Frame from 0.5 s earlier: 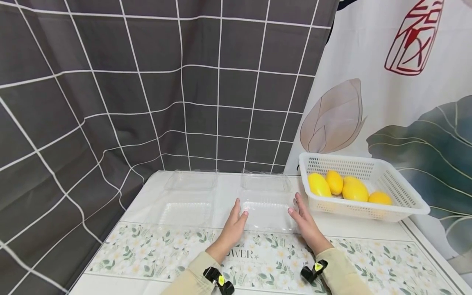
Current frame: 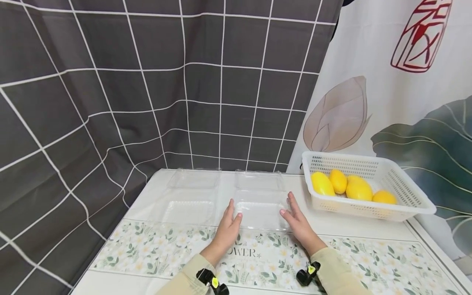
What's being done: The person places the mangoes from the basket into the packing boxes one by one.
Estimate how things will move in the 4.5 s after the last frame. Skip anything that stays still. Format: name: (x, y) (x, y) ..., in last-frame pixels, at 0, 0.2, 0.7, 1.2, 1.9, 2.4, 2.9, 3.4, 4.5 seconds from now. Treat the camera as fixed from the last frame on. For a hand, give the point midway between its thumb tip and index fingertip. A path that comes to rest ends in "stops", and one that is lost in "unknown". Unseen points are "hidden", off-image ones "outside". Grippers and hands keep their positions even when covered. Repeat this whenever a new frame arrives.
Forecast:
small yellow mango: (338, 181) (338, 181) (338, 181) (338, 181) (338, 181) (333, 184) (334, 183) (338, 189) (305, 158)
right hand: (290, 201) (286, 201) (288, 197) (327, 159) (344, 162) (332, 173) (334, 180) (335, 185) (308, 157)

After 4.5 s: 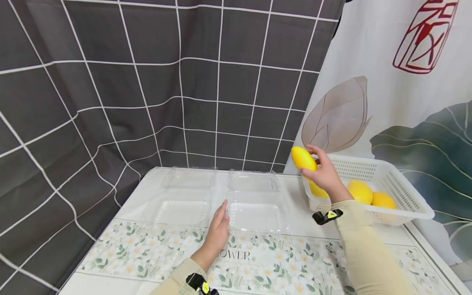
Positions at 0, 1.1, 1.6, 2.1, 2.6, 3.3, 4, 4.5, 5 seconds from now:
small yellow mango: (304, 160) (245, 207) (242, 218) (240, 214) stops
right hand: (307, 158) (247, 206) (246, 217) (248, 216) (245, 215) (244, 215) (246, 212) (280, 178) (350, 173)

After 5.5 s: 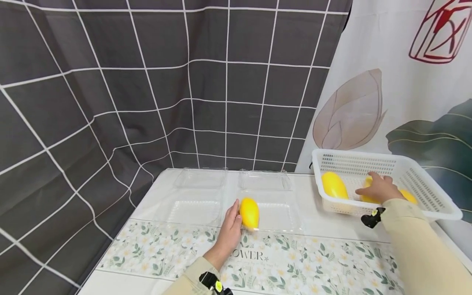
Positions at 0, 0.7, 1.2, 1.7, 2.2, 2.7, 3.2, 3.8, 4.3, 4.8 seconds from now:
large yellow mango: (372, 189) (367, 192) (368, 188) (351, 168) (308, 168) (283, 193) (273, 203) (271, 207) (272, 208) (276, 215)
right hand: (369, 184) (360, 192) (361, 180) (346, 165) (307, 174) (285, 202) (274, 213) (274, 216) (272, 217) (294, 189)

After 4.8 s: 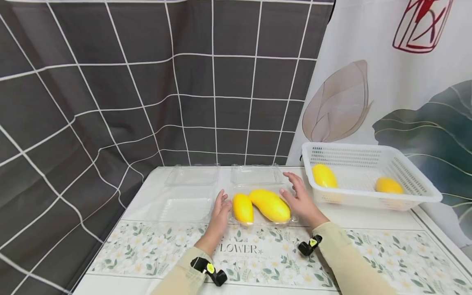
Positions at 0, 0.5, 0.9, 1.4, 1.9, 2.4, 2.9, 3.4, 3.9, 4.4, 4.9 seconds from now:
clear plastic clamshell box: (260, 197) (257, 197) (256, 198) (255, 196) (255, 192) (256, 189) (258, 190) (258, 192) (259, 198) stops
left hand: (229, 196) (229, 188) (230, 189) (231, 188) (231, 188) (231, 187) (231, 186) (231, 184) (227, 178) (229, 179) (230, 182)
right hand: (286, 182) (292, 180) (287, 184) (287, 183) (286, 182) (286, 180) (288, 179) (293, 169) (299, 168) (294, 172) (291, 175)

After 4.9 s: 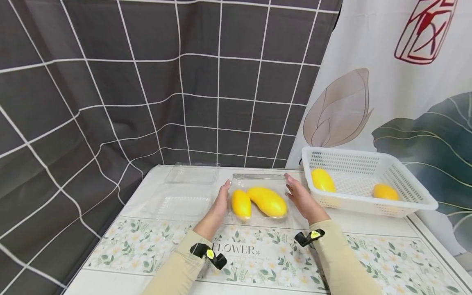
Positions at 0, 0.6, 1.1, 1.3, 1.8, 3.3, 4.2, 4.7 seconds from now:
left hand: (231, 182) (231, 191) (232, 195) stops
right hand: (291, 177) (288, 187) (289, 191) (288, 193) (290, 193) stops

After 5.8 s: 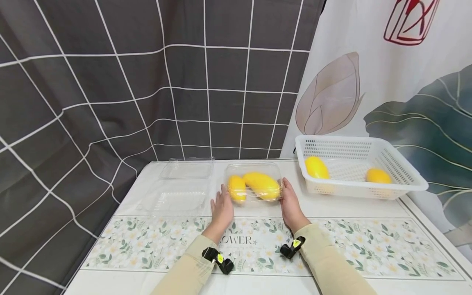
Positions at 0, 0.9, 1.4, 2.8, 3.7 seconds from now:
clear plastic clamshell box: (253, 184) (254, 181) (253, 181) (262, 198) (315, 217)
small yellow mango: (237, 188) (238, 186) (237, 186) (244, 203) (295, 220)
large yellow mango: (262, 186) (262, 183) (262, 182) (271, 199) (325, 217)
left hand: (226, 189) (227, 185) (227, 185) (230, 196) (279, 213)

